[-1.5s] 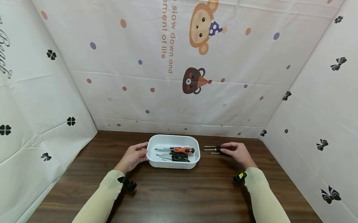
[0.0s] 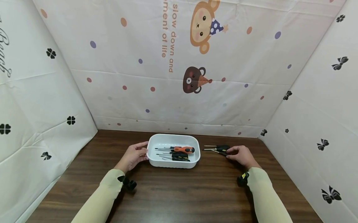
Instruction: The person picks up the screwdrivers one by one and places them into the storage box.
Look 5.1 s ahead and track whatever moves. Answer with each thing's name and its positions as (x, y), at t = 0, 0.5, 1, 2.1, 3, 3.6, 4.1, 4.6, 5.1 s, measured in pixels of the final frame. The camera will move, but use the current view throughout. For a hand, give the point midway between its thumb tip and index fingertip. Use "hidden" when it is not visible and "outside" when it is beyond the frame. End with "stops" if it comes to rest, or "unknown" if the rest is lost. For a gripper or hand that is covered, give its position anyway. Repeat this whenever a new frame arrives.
small black screwdriver: (223, 154) (224, 154) (224, 152) (206, 146) (186, 148) (181, 150) (178, 152) stops
right hand: (229, 156) (230, 158) (229, 155) (206, 149) (190, 150) (185, 152) (182, 153) stops

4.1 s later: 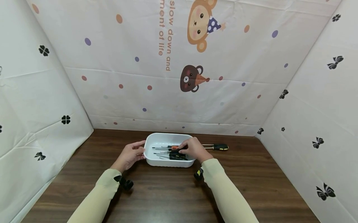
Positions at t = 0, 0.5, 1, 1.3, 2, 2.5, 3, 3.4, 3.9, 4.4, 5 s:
right hand: (179, 152) (179, 153) (179, 153) (179, 153) (182, 152) (189, 147) (199, 144) (208, 145) (217, 146) (221, 147) (221, 148)

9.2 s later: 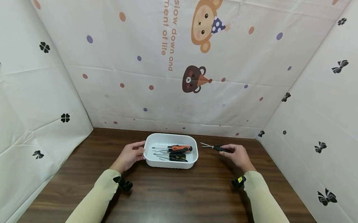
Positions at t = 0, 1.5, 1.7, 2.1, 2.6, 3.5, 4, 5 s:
screwdriver with thick black and yellow handle: (216, 148) (192, 149) (190, 149) (184, 151) (178, 152) (175, 153) stops
right hand: (222, 152) (198, 152) (196, 152) (190, 152) (184, 154) (180, 156) stops

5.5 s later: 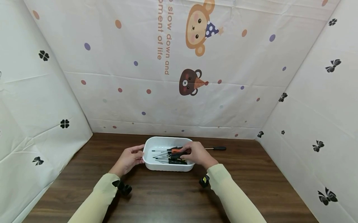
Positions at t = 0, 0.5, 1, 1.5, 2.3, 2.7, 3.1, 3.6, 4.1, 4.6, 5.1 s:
right hand: (181, 156) (192, 148) (206, 144) (215, 145) (219, 149) (220, 150) stops

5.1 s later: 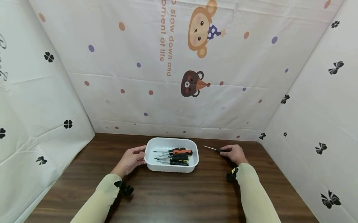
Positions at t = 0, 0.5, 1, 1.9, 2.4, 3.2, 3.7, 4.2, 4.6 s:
long screwdriver with slim black handle: (216, 149) (216, 150) (214, 148) (207, 144) (199, 146) (188, 149) (181, 150) (179, 152) (178, 152)
right hand: (222, 153) (223, 153) (220, 152) (213, 147) (205, 149) (194, 151) (187, 153) (184, 153) (182, 153)

